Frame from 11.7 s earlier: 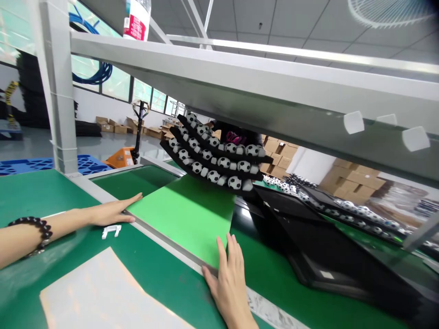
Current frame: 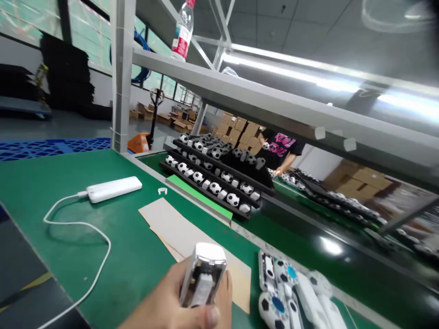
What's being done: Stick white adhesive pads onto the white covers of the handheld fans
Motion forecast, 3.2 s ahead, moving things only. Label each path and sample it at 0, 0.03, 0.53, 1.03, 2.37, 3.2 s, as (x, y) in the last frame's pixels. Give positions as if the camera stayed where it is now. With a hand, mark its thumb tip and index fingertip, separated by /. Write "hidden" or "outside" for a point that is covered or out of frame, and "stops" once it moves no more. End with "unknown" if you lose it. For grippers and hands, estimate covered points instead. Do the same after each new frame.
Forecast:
soccer-ball handheld fan: (204, 279) (205, 284) (200, 230) (198, 203) (235, 184) (235, 205)
sheet of adhesive pads: (189, 239) (189, 239) (168, 236) (180, 243) stops
white adhesive pad: hidden hidden hidden hidden (236, 222) (244, 204)
left hand: (223, 313)/(212, 291) (222, 326)/(211, 302) unknown

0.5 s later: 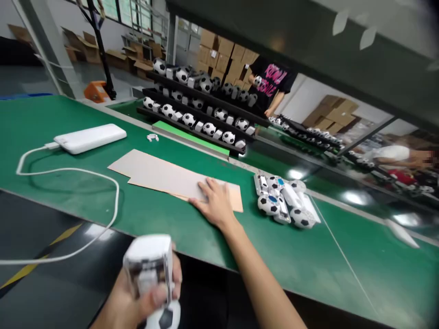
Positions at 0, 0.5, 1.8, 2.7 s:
soccer-ball handheld fan: (206, 155) (195, 138) (235, 105) (236, 129)
sheet of adhesive pads: (171, 178) (184, 181) stops
white adhesive pad: hidden hidden (240, 142) (247, 123)
right hand: (193, 198)/(200, 184) (158, 195)/(159, 192) (247, 128)/(247, 145) (249, 115)/(253, 130)

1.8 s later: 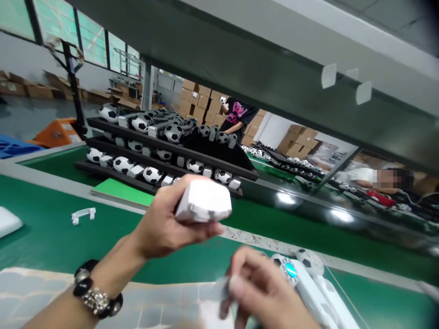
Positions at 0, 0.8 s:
soccer-ball handheld fan: (204, 201) (212, 237)
white adhesive pad: (221, 291) (231, 242)
left hand: (231, 232)/(219, 198) (225, 241)/(229, 220)
right hand: (234, 260)/(237, 273) (234, 229)/(245, 247)

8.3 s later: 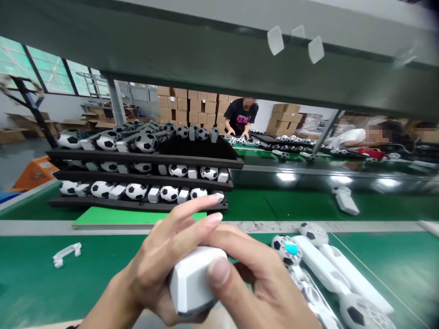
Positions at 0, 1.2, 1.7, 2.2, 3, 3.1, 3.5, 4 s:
soccer-ball handheld fan: (299, 274) outside (170, 211) (179, 233) (207, 255) stops
sheet of adhesive pads: (154, 320) (154, 320) (158, 323) (160, 324) (191, 311) stops
left hand: (209, 285)/(216, 218) (225, 246)/(229, 233) (174, 181)/(189, 201) (207, 207)/(197, 208) (216, 248)/(221, 240) (215, 248)/(219, 240) (211, 249)/(219, 241) (209, 249)/(219, 243)
right hand: (209, 249)/(186, 241) (256, 250)/(226, 292) unknown

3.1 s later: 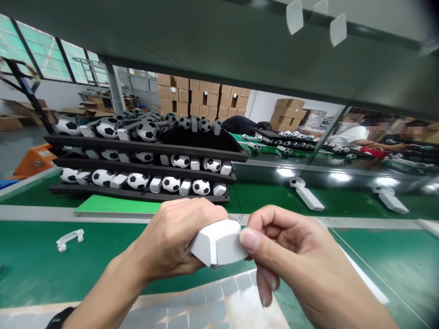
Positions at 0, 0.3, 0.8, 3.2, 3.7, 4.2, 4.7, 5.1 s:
soccer-ball handheld fan: (214, 243) (213, 245) (214, 246) (349, 192) stops
soccer-ball handheld fan: hidden hidden hidden hidden (179, 212) (191, 215) (205, 241) (205, 242)
white adhesive pad: hidden hidden hidden hidden hidden (240, 267) (221, 246) (221, 247)
right hand: (225, 244)/(248, 246) (225, 247)/(247, 250) (224, 250)/(249, 251) (236, 326)/outside unknown

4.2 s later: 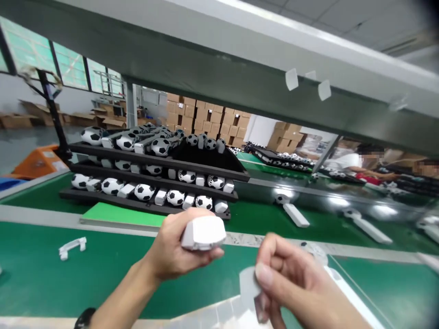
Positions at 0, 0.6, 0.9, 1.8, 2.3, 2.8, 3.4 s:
soccer-ball handheld fan: (204, 233) (225, 255) (225, 256) (244, 257) (324, 243) stops
soccer-ball handheld fan: (338, 281) (338, 281) (338, 281) (338, 281) (338, 281) (249, 274) (238, 272)
white adhesive pad: (249, 283) (231, 264) (232, 265) (229, 269) hidden hidden hidden
left hand: (223, 250)/(214, 228) (241, 273)/(230, 245) (241, 273)/(229, 246) (236, 291)/(219, 213) (254, 277)/(263, 234) (246, 271)/(264, 264) (262, 272)/(246, 259)
right hand: (258, 258)/(257, 276) (238, 245)/(245, 266) (237, 250)/(246, 268) (242, 248)/(205, 243) (282, 244)/(286, 226) (285, 272)/(271, 269) (257, 303)/(259, 307)

